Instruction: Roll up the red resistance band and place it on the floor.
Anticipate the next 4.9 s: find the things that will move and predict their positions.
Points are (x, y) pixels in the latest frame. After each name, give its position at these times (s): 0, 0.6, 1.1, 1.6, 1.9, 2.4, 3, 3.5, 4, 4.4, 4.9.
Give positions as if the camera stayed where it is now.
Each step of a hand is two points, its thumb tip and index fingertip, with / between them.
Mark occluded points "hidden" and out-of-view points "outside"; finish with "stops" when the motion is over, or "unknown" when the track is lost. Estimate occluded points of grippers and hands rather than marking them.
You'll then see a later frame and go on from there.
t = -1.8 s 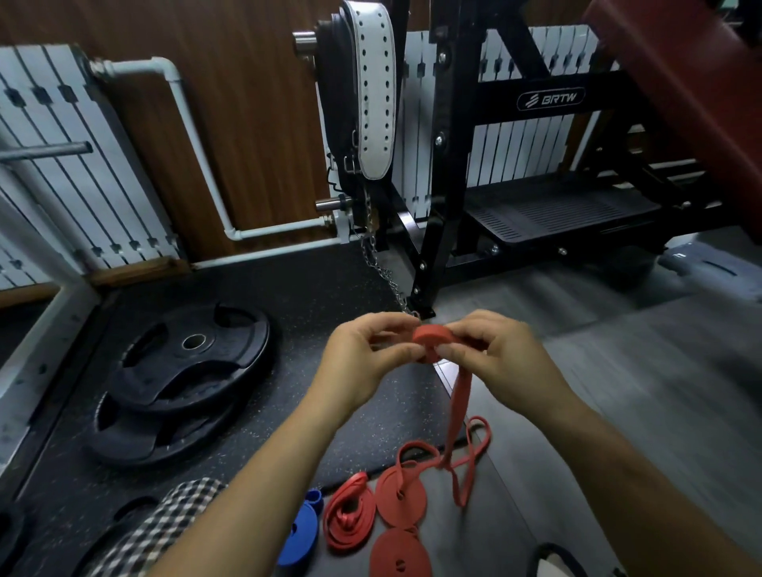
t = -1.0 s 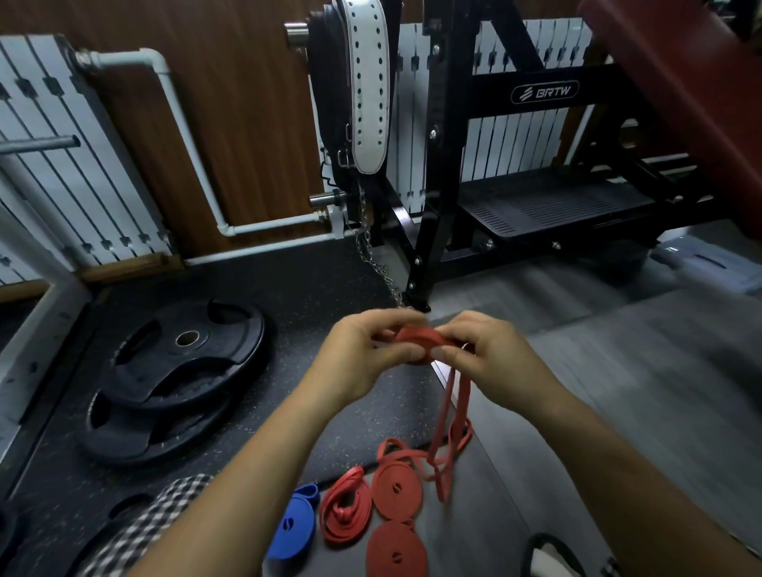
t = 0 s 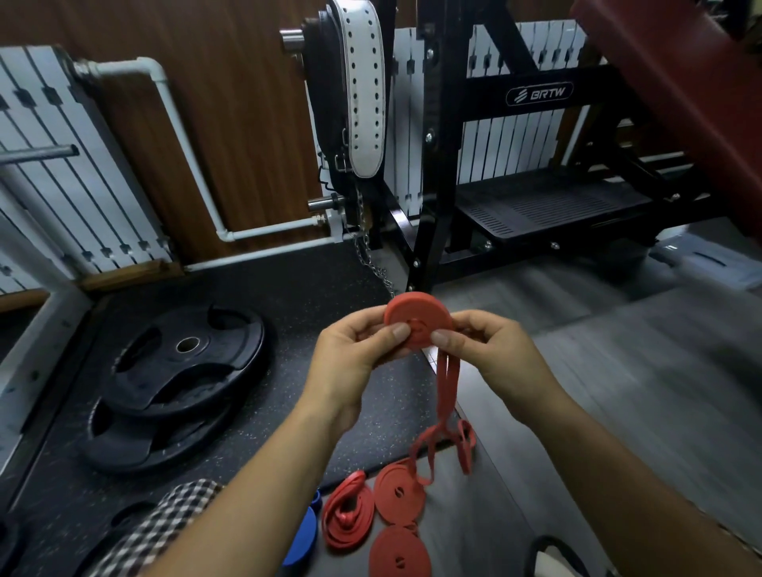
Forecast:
red resistance band: (418, 321) (422, 334) (426, 337) (412, 323) (422, 334) (412, 331) (413, 328) (429, 346) (425, 327) (418, 345) (424, 347)
left hand: (409, 331)/(413, 312) (406, 335)/(410, 313) (413, 346)/(415, 312) (396, 325)/(397, 311) (414, 340)/(411, 312) (404, 328)/(406, 306) (400, 326)/(409, 316) (418, 347)/(423, 326) (413, 329)/(420, 320) (419, 333)/(423, 321) (415, 331)/(413, 310)
right hand: (427, 335)/(426, 321) (431, 334)/(424, 317) (432, 340)/(425, 325) (427, 347)/(421, 326) (440, 346)/(426, 332) (441, 341)/(432, 333) (429, 343)/(420, 329) (450, 349)/(442, 330) (443, 337)/(434, 325) (434, 345)/(426, 325) (442, 348)/(431, 330)

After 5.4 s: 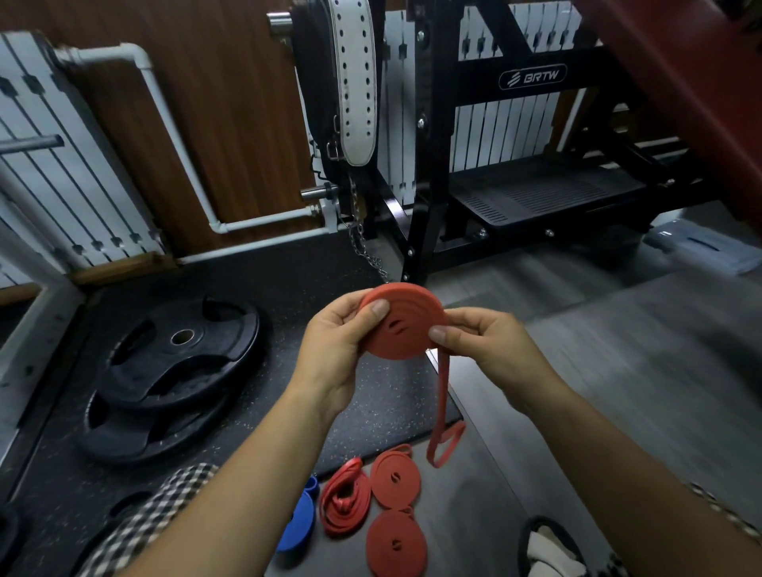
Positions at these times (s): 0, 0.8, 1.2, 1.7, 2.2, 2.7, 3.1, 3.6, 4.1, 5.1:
red resistance band: (401, 321) (390, 317) (402, 319) (394, 328) (407, 349) (394, 323) (402, 356) (394, 330) (402, 363) (404, 361)
left hand: (389, 302)/(392, 289) (378, 293)/(386, 284) (383, 299)/(387, 290) (391, 309)/(390, 299) (404, 325)/(400, 293) (379, 300)/(375, 293) (407, 333)/(407, 306) (377, 301)/(376, 298) (414, 337)/(417, 326) (405, 332)/(401, 320)
right hand: (425, 336)/(419, 320) (421, 329)/(414, 322) (430, 325)/(417, 311) (425, 331)/(416, 315) (426, 335)/(416, 325) (423, 321)/(410, 312) (417, 341)/(406, 328) (423, 321)/(412, 313) (416, 343)/(409, 331) (423, 331)/(411, 324)

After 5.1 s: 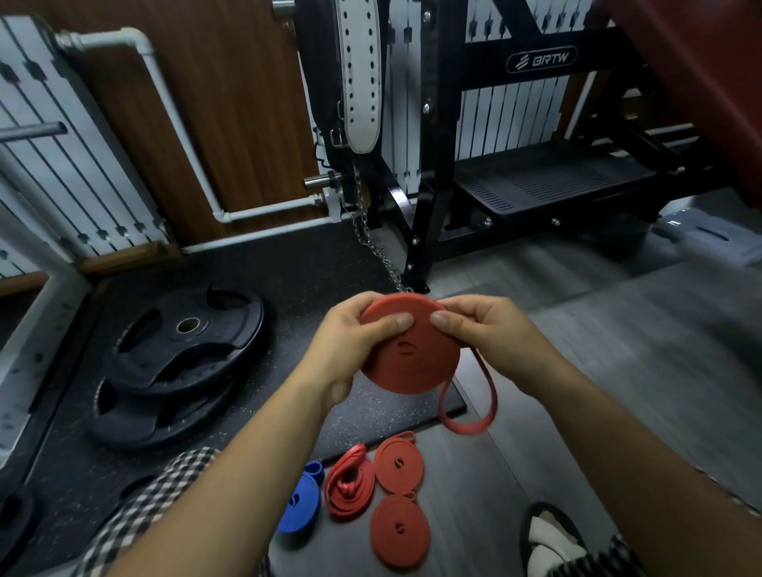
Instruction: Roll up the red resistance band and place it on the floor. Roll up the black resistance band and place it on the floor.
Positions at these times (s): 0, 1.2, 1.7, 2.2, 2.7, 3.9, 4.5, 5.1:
red resistance band: (410, 345) (402, 340) (393, 327) (459, 469) (442, 443) (433, 436) (430, 449) (430, 449)
black resistance band: hidden hidden (177, 529) (177, 529) (177, 529) (177, 529) (177, 529) (186, 514)
left hand: (411, 317)/(406, 305) (388, 318)/(384, 316) (377, 317)/(370, 320) (447, 494)/(451, 493) (452, 467)/(452, 469) (424, 450)/(428, 450) (106, 444)/(95, 456) (70, 500)/(62, 491)
right hand: (429, 316)/(417, 309) (444, 304)/(423, 295) (415, 320)/(424, 296) (479, 468)/(471, 452) (443, 434)/(436, 421) (435, 425)/(442, 405) (233, 499)/(237, 487) (232, 488)/(225, 459)

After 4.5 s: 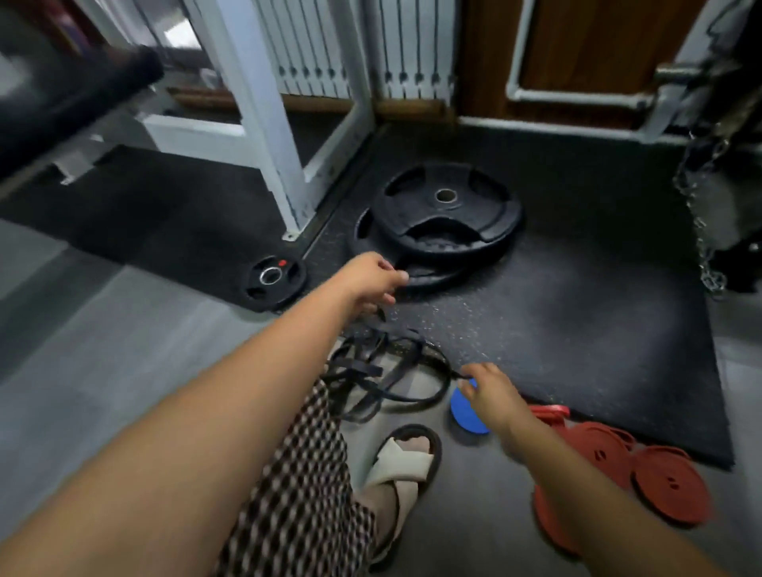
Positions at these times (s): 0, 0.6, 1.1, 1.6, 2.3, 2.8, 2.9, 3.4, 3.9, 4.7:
black resistance band: (387, 369) (392, 352) (397, 335) (592, 256) (587, 275) (572, 304) (581, 292) (580, 277) (592, 262) (615, 272)
left hand: (410, 273)/(402, 278) (363, 299)/(355, 287) (388, 287)/(384, 267) (588, 250)/(617, 197) (629, 225)/(653, 179) (620, 271)/(618, 242) (617, 270)/(624, 250) (645, 221)/(647, 201) (625, 217)/(618, 220) (638, 274)/(668, 242)
right hand: (458, 379)/(458, 368) (434, 359)/(435, 331) (414, 307)/(410, 316) (649, 189)/(607, 180) (663, 244)/(662, 222) (639, 241)/(648, 230) (658, 233)/(677, 214) (641, 239)/(651, 206) (634, 245)/(630, 206) (637, 252)/(643, 226)

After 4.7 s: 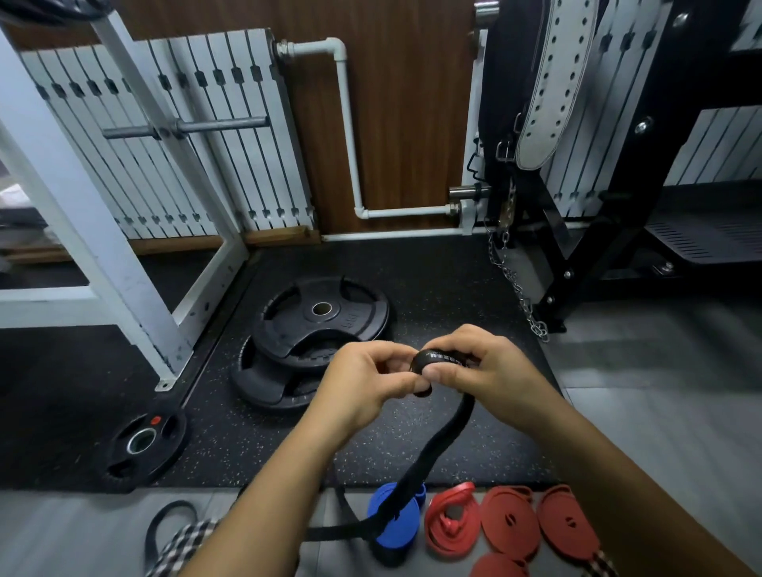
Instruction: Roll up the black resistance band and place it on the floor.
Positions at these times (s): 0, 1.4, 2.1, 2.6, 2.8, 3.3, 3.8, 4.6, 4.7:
black resistance band: (438, 369) (432, 369) (427, 371) (426, 338) (431, 366) (423, 328) (433, 353) (436, 360) (434, 344)
left hand: (428, 385)/(434, 361) (416, 373)/(427, 339) (419, 379)/(430, 336) (418, 351)/(416, 331) (418, 371)/(426, 338) (413, 339)/(410, 320) (422, 358)/(425, 334) (435, 364)/(439, 335) (432, 350)/(431, 322)
right hand: (419, 371)/(414, 353) (432, 374)/(425, 361) (427, 388)/(423, 374) (428, 349)/(419, 327) (432, 376)/(424, 354) (434, 346)/(430, 316) (443, 360)/(439, 329) stops

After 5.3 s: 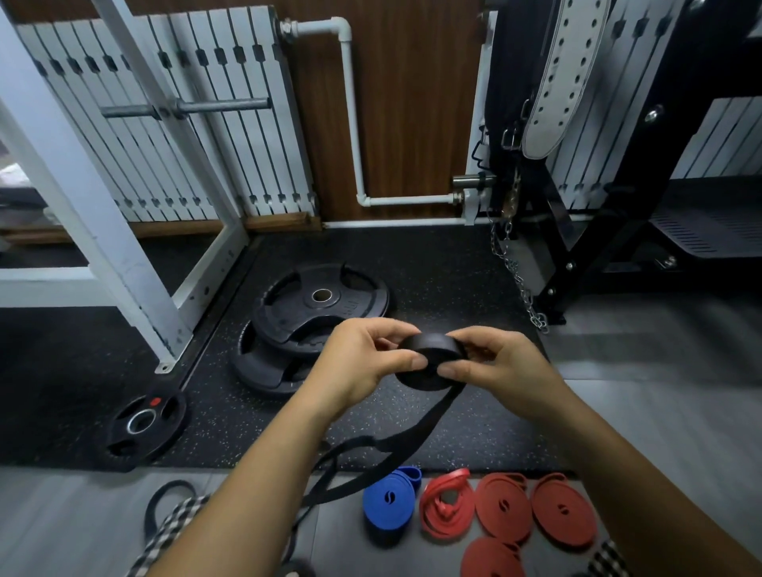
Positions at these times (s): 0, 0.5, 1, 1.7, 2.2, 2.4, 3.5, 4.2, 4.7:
black resistance band: (430, 362) (435, 333) (428, 335) (423, 345) (421, 339) (416, 327) (414, 353) (416, 342) (412, 331)
left hand: (423, 363)/(431, 337) (421, 343)/(422, 314) (419, 339)/(419, 314) (414, 348)/(420, 320) (411, 336)/(413, 307) (401, 326)/(402, 296) (414, 346)/(419, 322) (401, 317)/(410, 314) (404, 314)/(408, 298)
right hand: (434, 371)/(430, 345) (444, 334)/(437, 317) (437, 349)/(436, 319) (436, 360)/(434, 328) (443, 357)/(443, 325) (448, 356)/(444, 335) (429, 353)/(418, 338) (431, 362)/(425, 352) (441, 349)/(428, 331)

